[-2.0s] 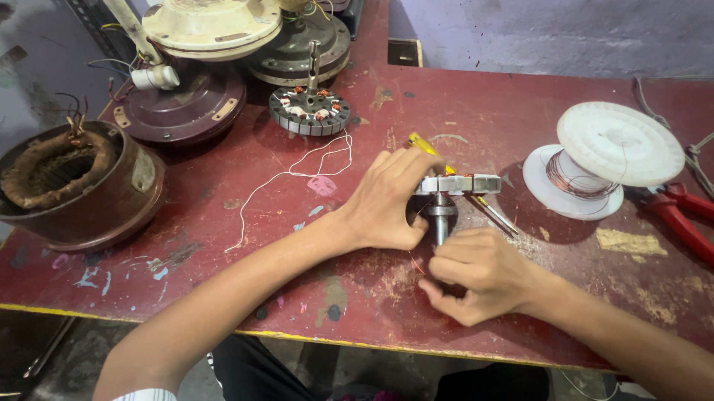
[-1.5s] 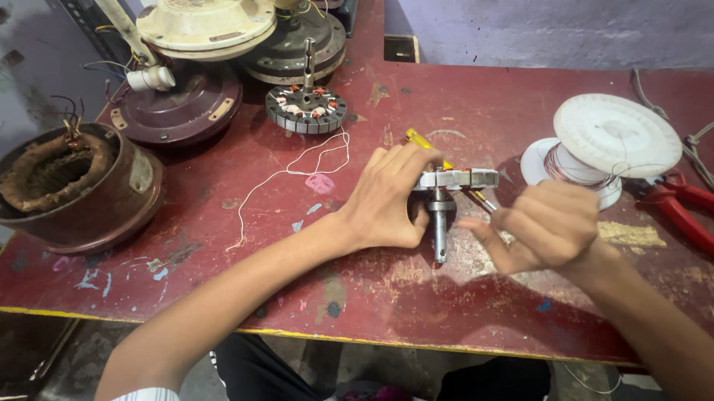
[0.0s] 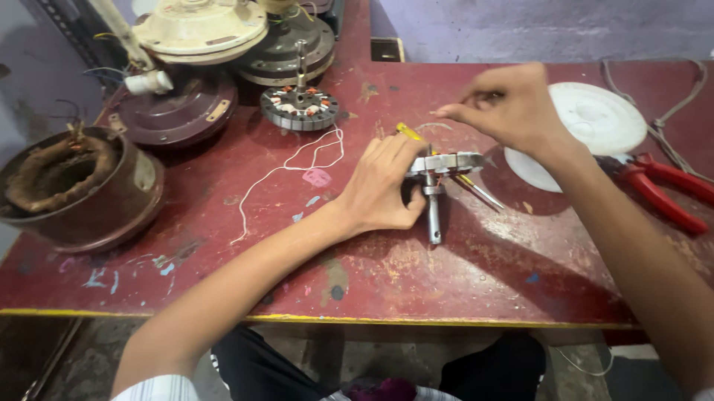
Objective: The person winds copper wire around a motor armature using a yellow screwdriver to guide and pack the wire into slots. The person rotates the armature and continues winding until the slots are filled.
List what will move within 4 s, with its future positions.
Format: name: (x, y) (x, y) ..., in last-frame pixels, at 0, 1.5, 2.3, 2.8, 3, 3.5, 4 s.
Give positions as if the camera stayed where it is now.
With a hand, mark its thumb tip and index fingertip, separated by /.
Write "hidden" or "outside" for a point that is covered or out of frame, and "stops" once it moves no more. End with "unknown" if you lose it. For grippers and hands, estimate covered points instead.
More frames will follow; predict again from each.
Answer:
thin copper wire strand: (435, 115) (443, 119) (429, 146) (427, 145) (428, 144) (482, 104) (469, 142)
left hand: (413, 191)/(424, 152) (434, 187)/(430, 160) (434, 186)/(434, 148) (436, 187)/(441, 154) (435, 185)/(440, 156) (429, 178)/(427, 145) (439, 179)/(438, 146)
right hand: (438, 110)/(458, 100) (461, 106)/(441, 52) (436, 142)/(433, 131) (435, 143)/(435, 132) (436, 141)/(432, 134) (480, 100)/(482, 101) (483, 148)/(476, 147)

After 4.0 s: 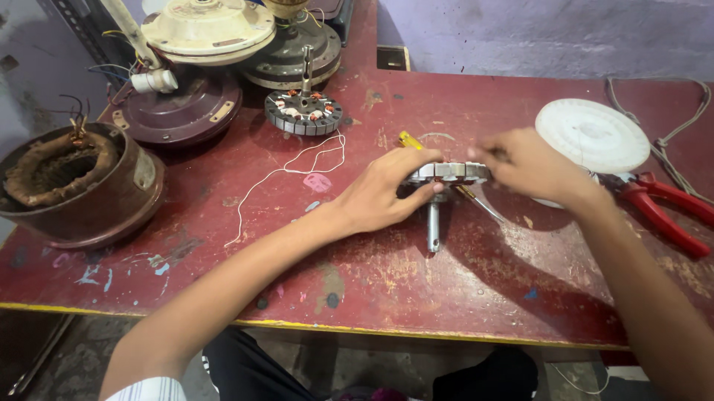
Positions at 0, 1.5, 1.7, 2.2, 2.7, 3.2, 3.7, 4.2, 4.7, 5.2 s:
yellow screwdriver: (451, 179) (507, 119) (518, 172) (624, 195) (562, 211) (544, 241) (540, 233) (487, 201) (461, 224) (461, 205)
thin copper wire strand: (471, 153) (464, 130) stops
left hand: (439, 189)/(440, 156) (437, 193)/(436, 164) (440, 194)/(430, 167) (438, 193)/(426, 169) (434, 192)/(430, 163) (436, 193)/(433, 165) (436, 192)/(433, 164) (433, 191)/(434, 161) (427, 192)/(425, 166) (419, 196)/(417, 169)
right hand: (485, 160)/(478, 158) (520, 140)/(509, 140) (549, 180)/(541, 176) (613, 203)/(611, 218) (521, 199)/(503, 209) (519, 201)/(501, 216) (511, 189)/(493, 203) (444, 197)/(461, 206) (425, 210)/(438, 208) (422, 199)/(439, 199)

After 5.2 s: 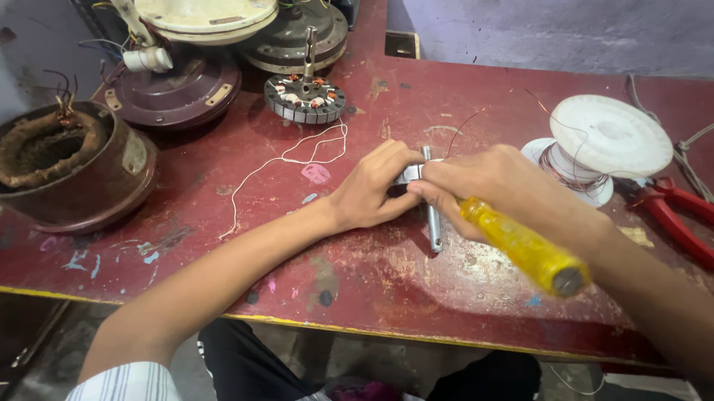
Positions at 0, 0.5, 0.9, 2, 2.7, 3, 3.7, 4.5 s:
slotted motor armature with steel shaft: (428, 174) (436, 174) stops
yellow screwdriver: (465, 204) (530, 106) (517, 98) (512, 82) (531, 72) (537, 68) (530, 99) (532, 85)
left hand: (422, 191)/(421, 163) (432, 186)/(429, 161) (432, 187)/(429, 160) (440, 186)/(442, 150) (442, 185)/(444, 155) (442, 186)/(440, 156) (438, 186)/(440, 160) (435, 188)/(434, 159)
right hand: (425, 196)/(442, 196) (477, 95)/(477, 142) (466, 89)/(473, 135) (464, 84)/(480, 121) (483, 72)/(499, 108) (490, 67)/(509, 103) (471, 99)/(501, 141) (483, 83)/(513, 117)

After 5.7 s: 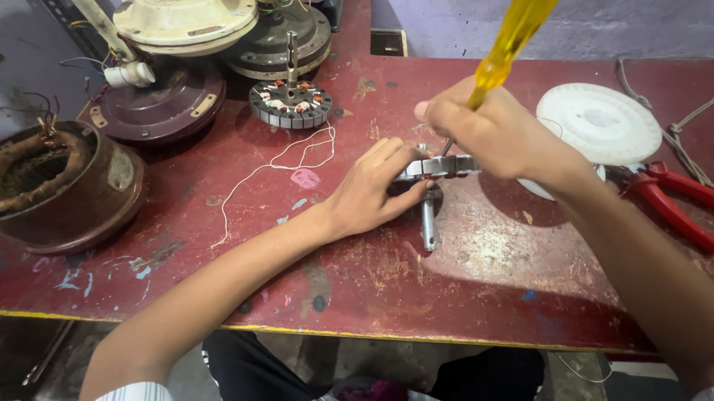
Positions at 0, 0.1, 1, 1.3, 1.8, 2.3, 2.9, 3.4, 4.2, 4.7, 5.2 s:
yellow screwdriver: (475, 102) (467, 112) (505, 71) (489, 77) (494, 79) (498, 73) (501, 75) (473, 115) (463, 122) (604, 128) (526, 223)
left hand: (426, 187)/(425, 161) (425, 187)/(425, 160) (431, 186)/(429, 156) (434, 187)/(429, 156) (434, 185)/(428, 156) (434, 186)/(432, 154) (437, 185)/(440, 153) (436, 185)/(437, 153) (426, 183)/(427, 157) stops
right hand: (429, 108)/(470, 136) (429, 111)/(468, 139) (445, 79)/(495, 109) (439, 94)/(484, 116) (439, 92)/(486, 115) (446, 86)/(494, 106) (442, 97)/(491, 113) (430, 117)/(445, 148) (422, 117)/(444, 148) (542, 104)/(549, 148) (541, 227)/(539, 229)

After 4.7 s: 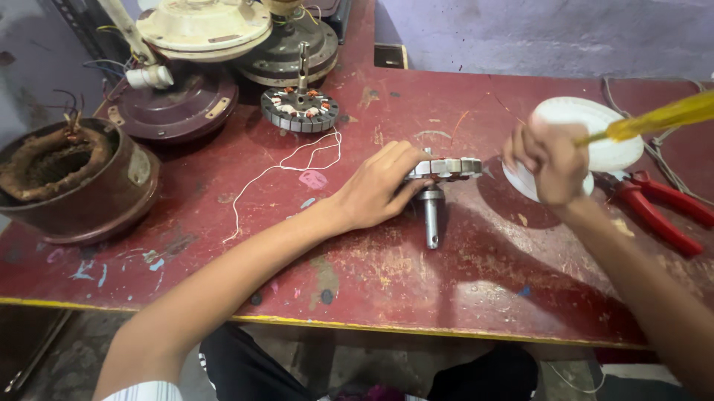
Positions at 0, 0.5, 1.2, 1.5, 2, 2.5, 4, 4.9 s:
yellow screwdriver: (591, 138) (519, 230) (513, 212) (504, 221) stops
thin copper wire strand: (459, 123) (459, 123) (459, 123) (452, 132) (441, 147) (432, 156) (434, 158) (466, 145)
right hand: (534, 116)/(541, 157) (534, 234)/(532, 236) (524, 226)/(525, 212) (496, 160)/(482, 139) (458, 145)/(432, 138) (434, 162)/(446, 155) (433, 157)/(462, 146) (465, 153)/(465, 139)

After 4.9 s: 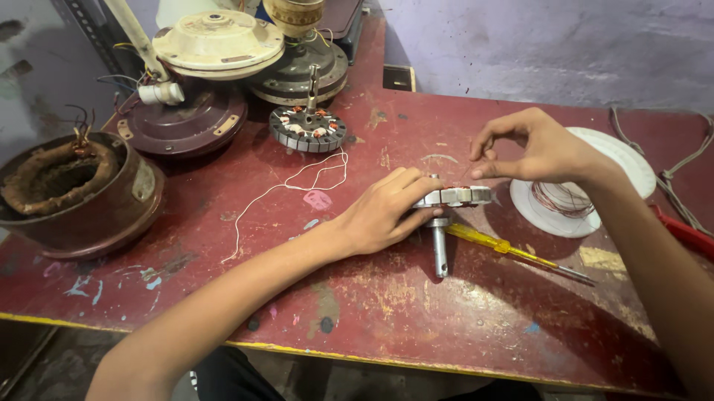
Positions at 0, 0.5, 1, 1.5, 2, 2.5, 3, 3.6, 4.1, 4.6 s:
thin copper wire strand: (473, 169) (445, 159) (443, 185) (444, 208) (447, 222) (429, 225) (426, 238) (423, 278) (487, 251) (444, 251)
left hand: (436, 216)/(440, 186) (442, 216)/(440, 185) (439, 215)/(442, 167) (437, 215)/(443, 180) (427, 215)/(442, 185) (416, 217)/(441, 185) (412, 219)/(437, 185) (421, 219)/(438, 186) (431, 215)/(437, 186) (421, 215)/(437, 187)
right hand: (472, 177)/(472, 163) (451, 160)/(464, 150) (450, 190)/(454, 185) (453, 217)/(457, 204) (476, 247)/(468, 241) (451, 252)/(448, 241) (455, 260)/(451, 254) (422, 305)/(450, 309) (457, 232)/(462, 203) (423, 241)/(447, 257)

